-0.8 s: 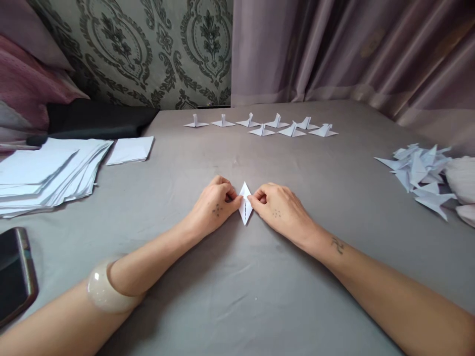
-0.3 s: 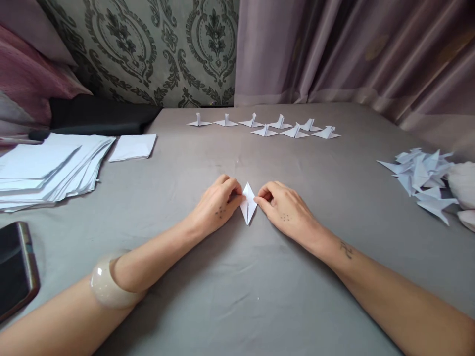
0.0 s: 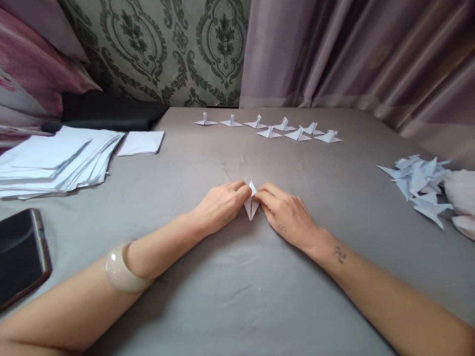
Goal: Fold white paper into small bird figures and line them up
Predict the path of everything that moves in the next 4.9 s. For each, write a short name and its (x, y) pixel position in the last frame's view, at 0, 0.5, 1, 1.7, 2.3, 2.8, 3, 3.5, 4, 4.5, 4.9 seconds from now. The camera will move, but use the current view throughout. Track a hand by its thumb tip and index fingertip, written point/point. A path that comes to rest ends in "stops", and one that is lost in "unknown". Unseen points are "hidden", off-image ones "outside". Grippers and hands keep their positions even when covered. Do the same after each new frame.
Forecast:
folded white origami paper: (252, 202) (251, 201) (251, 202) (253, 197) (247, 176) (260, 181) (267, 174) (263, 190) (265, 196) (257, 194) (256, 190)
left hand: (245, 196)/(246, 200) (235, 210)/(247, 204) (233, 206)/(252, 199) (239, 189)/(237, 196) (246, 179)/(239, 180) (256, 191)/(247, 186) (263, 200)/(253, 176) (262, 202)/(256, 187) (264, 208)/(260, 193) (259, 198)/(255, 190) (260, 201)/(255, 195)
right hand: (265, 201)/(254, 203) (266, 207)/(253, 206) (268, 204)/(249, 194) (272, 198)/(260, 198) (277, 189)/(268, 180) (272, 188)/(269, 185) (276, 183)/(271, 183) (273, 190)/(263, 191) (273, 192)/(262, 194) (264, 196)/(259, 195) (261, 196)/(261, 196)

